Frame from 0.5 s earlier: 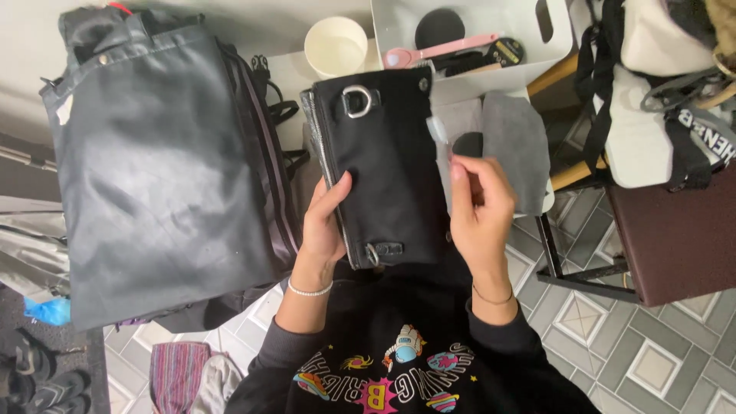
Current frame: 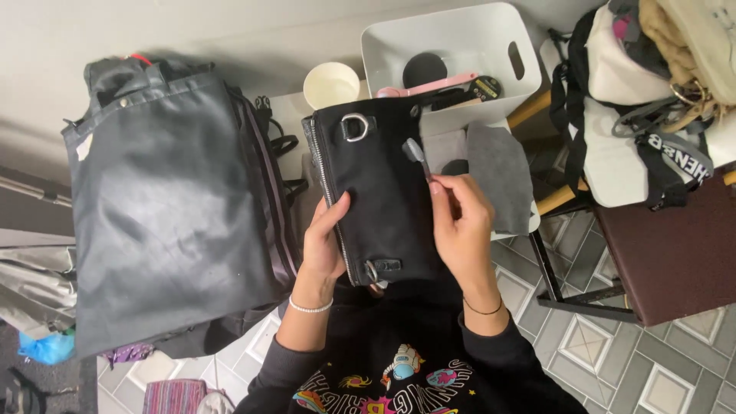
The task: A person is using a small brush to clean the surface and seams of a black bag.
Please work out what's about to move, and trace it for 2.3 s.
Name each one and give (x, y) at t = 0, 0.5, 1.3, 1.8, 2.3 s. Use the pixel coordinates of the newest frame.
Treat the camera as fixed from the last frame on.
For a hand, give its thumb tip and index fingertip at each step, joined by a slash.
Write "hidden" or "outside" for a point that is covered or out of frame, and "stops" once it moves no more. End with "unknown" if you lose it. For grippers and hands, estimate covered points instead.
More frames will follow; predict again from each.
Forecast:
small black zippered bag: (374, 190) (374, 188) (394, 200) (386, 192) (390, 182)
small toothbrush with pale head: (423, 168) (430, 157) (487, 153) (492, 148) (446, 160)
left hand: (346, 194)/(360, 179) (346, 197)/(353, 173) (342, 211)/(358, 198) (327, 205)/(347, 177) (334, 206)/(356, 171)
right hand: (435, 184)/(425, 182) (442, 177)/(439, 167) (454, 180)/(449, 180) (470, 175)/(484, 145) (466, 182)/(463, 156)

